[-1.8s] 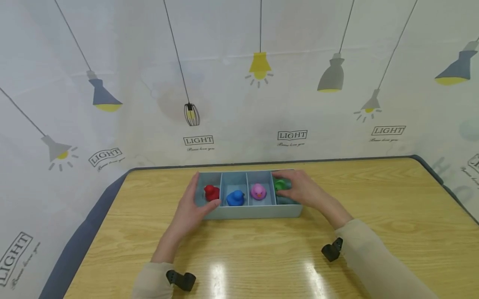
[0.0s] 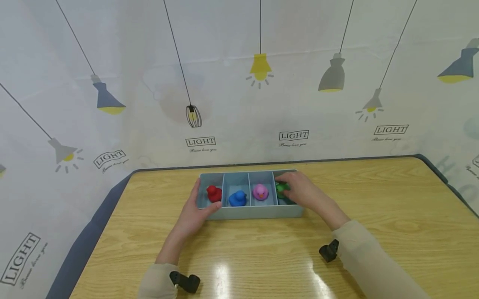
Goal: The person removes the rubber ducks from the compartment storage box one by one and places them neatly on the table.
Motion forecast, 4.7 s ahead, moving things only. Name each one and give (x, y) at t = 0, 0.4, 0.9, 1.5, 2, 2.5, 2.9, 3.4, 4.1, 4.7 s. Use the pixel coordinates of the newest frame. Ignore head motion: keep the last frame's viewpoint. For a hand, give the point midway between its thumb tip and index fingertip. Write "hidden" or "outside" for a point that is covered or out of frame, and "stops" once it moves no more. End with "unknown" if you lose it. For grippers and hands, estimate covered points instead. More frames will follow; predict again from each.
green rubber duck: (282, 189) (282, 189) (282, 186) (299, 176) (313, 188) (311, 193) stops
right hand: (278, 184) (276, 184) (278, 182) (297, 175) (311, 185) (309, 190) (309, 191) (308, 189) (293, 180) (268, 187)

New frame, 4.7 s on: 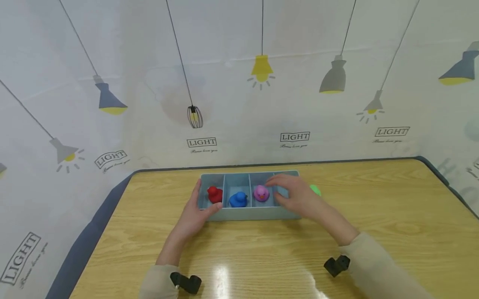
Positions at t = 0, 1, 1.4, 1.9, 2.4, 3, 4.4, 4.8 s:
pink rubber duck: (261, 194) (260, 193) (261, 193) (260, 193) (261, 194) (261, 196) (275, 188) (286, 187)
right hand: (269, 188) (255, 186) (257, 189) (257, 190) (255, 189) (257, 191) (269, 188) (281, 186)

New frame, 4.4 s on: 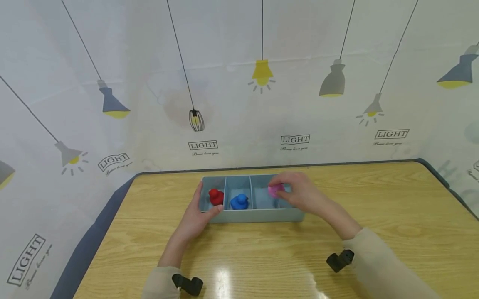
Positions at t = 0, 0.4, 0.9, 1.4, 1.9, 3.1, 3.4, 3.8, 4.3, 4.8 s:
pink rubber duck: (275, 190) (286, 189) (287, 190) (289, 191) (293, 188) (330, 192) (331, 194) stops
right hand: (270, 189) (282, 188) (284, 189) (285, 190) (289, 189) (324, 189) (324, 189) (325, 189) (324, 190) (310, 181)

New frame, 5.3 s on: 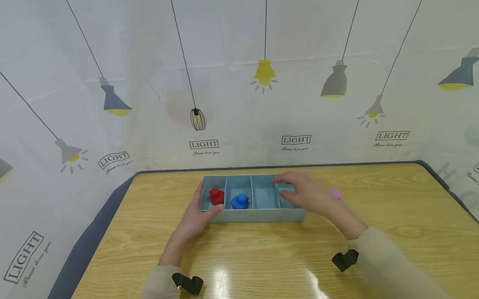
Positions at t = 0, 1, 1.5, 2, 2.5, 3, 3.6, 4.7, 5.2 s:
right hand: (275, 186) (240, 196) (239, 196) stops

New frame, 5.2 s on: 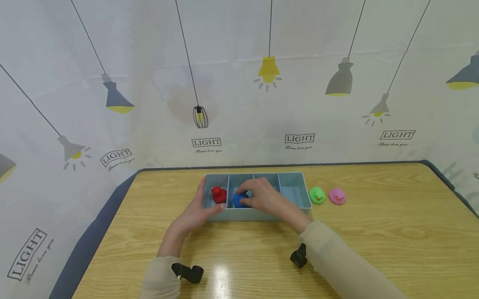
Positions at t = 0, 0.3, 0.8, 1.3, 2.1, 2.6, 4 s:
blue rubber duck: (240, 199) (241, 200) (241, 199) (242, 199) (249, 184) (264, 184) (331, 180)
right hand: (239, 196) (238, 195) (239, 195) (239, 195) (248, 183) (264, 181) (327, 178)

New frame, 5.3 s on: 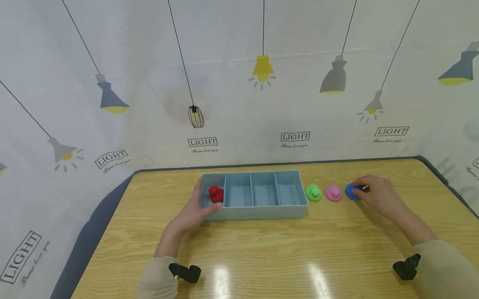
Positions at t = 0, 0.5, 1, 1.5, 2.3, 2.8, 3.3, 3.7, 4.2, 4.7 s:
right hand: (347, 188) (347, 188) (345, 182) (334, 180) (324, 184) (326, 183) (326, 184) (323, 183) (301, 179) (280, 178)

